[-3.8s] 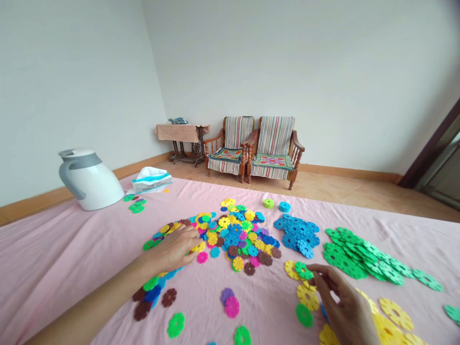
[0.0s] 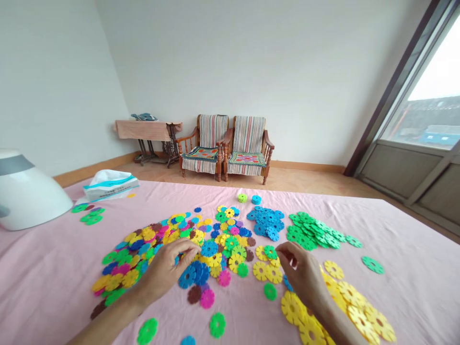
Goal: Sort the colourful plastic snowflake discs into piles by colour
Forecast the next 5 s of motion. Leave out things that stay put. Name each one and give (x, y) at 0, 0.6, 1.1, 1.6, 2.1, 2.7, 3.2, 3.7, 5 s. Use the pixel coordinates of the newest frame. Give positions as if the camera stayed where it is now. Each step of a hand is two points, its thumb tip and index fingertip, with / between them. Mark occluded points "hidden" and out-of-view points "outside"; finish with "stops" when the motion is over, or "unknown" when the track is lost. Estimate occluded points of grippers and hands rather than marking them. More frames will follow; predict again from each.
green snowflake disc: (270, 252) (271, 251) (318, 227) hidden hidden hidden hidden hidden hidden
blue snowflake disc: (287, 283) (287, 283) (287, 283) (292, 276) (280, 249) (271, 232) stops
small green snowflake disc: (270, 291) (270, 291) (270, 291) (270, 291) (270, 291) (266, 290) (199, 281) stops
left hand: (198, 249)/(201, 255) (187, 258)/(189, 258) (187, 256)/(189, 257) (187, 255)/(188, 257) (187, 256)/(189, 258) (187, 254)/(187, 261) (186, 255)/(187, 262) (186, 256)/(185, 266) (214, 259)/(218, 249)
right hand: (279, 253)/(277, 257) (271, 252)/(268, 255) (311, 224)/(310, 224) (296, 283)/(291, 274) (283, 243)/(286, 246) (278, 299)/(274, 291) (246, 263)/(242, 262) (243, 256)/(244, 254) (229, 259)/(224, 259)

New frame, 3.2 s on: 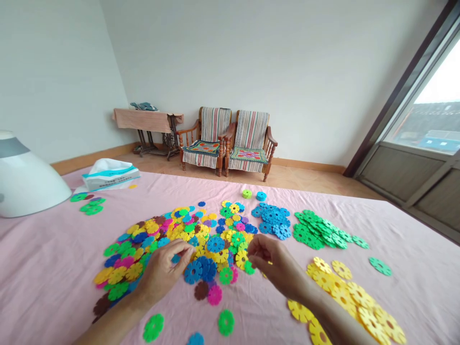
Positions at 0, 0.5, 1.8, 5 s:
left hand: (193, 250)/(193, 257) (192, 251)/(191, 261) (222, 256)/(226, 245) unknown
right hand: (255, 261)/(252, 259) (250, 253)/(251, 251) (237, 256)/(232, 256) (233, 207)/(232, 205)

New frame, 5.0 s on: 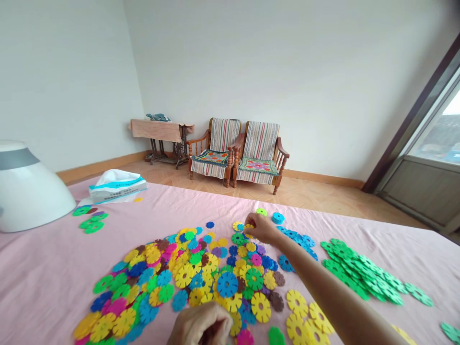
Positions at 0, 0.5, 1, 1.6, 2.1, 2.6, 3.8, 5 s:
yellow snowflake disc: (248, 230) (238, 228) (274, 282) (300, 309) hidden hidden hidden hidden
bunch of yellow snowflake discs: (307, 321) (307, 321) (307, 321) (307, 321) (307, 321) (307, 321) (301, 327) outside
right hand: (248, 230)/(246, 227) (235, 226)/(239, 225) (272, 290)/(269, 288) (298, 296)/(296, 306) (243, 269)/(236, 267) (322, 296)/(316, 306) (306, 339)/(290, 286) outside

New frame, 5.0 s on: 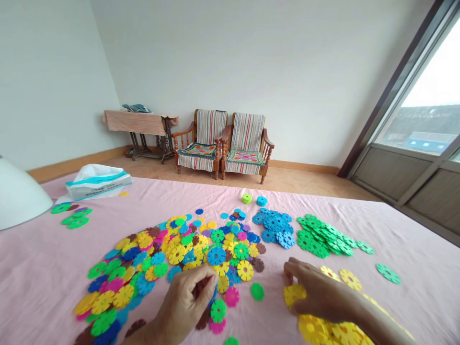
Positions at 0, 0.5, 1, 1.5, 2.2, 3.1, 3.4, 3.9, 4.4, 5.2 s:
large green snowflake disc: (387, 273) (387, 273) (387, 273) (387, 273) (386, 271) (347, 236) hidden hidden hidden hidden
large blue snowflake disc: (216, 256) (216, 256) (216, 256) (216, 256) (216, 256) (216, 256) (216, 256) hidden hidden (257, 210)
bunch of yellow snowflake discs: (295, 293) (299, 298) (298, 300) (353, 287) (342, 291) hidden hidden hidden hidden hidden
left hand: (216, 278)/(215, 293) (217, 278)/(215, 293) (217, 278)/(214, 293) (218, 278)/(217, 289) (217, 277)/(216, 286) (212, 270)/(212, 276) (213, 271)/(219, 250) (212, 263)/(221, 254) (211, 240)/(207, 233) (265, 208)/(261, 210)
right hand: (303, 310)/(291, 291) (307, 318)/(292, 295) (304, 322)/(287, 294) (345, 291)/(339, 279) (375, 267)/(381, 265) (352, 234)/(355, 234) (293, 258)/(290, 263) (276, 286)/(270, 294) (274, 291)/(272, 306) (269, 288)/(269, 299)

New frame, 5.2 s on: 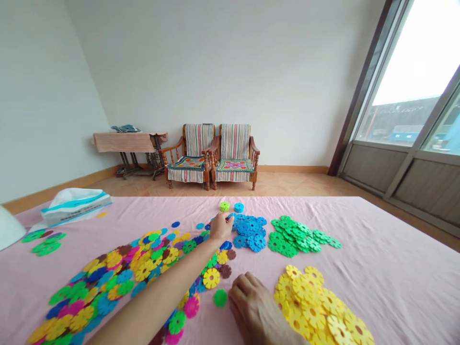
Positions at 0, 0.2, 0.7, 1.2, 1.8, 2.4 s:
lime green snowflake disc: hidden hidden hidden (183, 277) (183, 258) (186, 253)
left hand: (237, 215)/(235, 217) (237, 215)/(238, 213) (182, 256)/(187, 259) (176, 274)/(183, 270) (186, 264)/(189, 251) (185, 259)/(184, 252)

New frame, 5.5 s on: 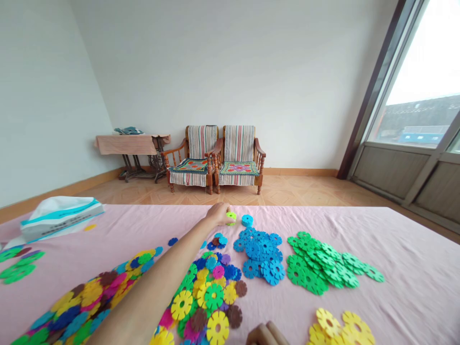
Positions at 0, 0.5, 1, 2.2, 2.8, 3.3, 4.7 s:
green snowflake disc: (214, 296) (214, 296) (214, 296) hidden (341, 262) (309, 255) hidden
left hand: (233, 215)/(231, 210) (233, 215)/(231, 210) (222, 231)/(221, 227) (140, 332)/(150, 326) (137, 334)/(148, 327) (141, 333)/(151, 327) outside

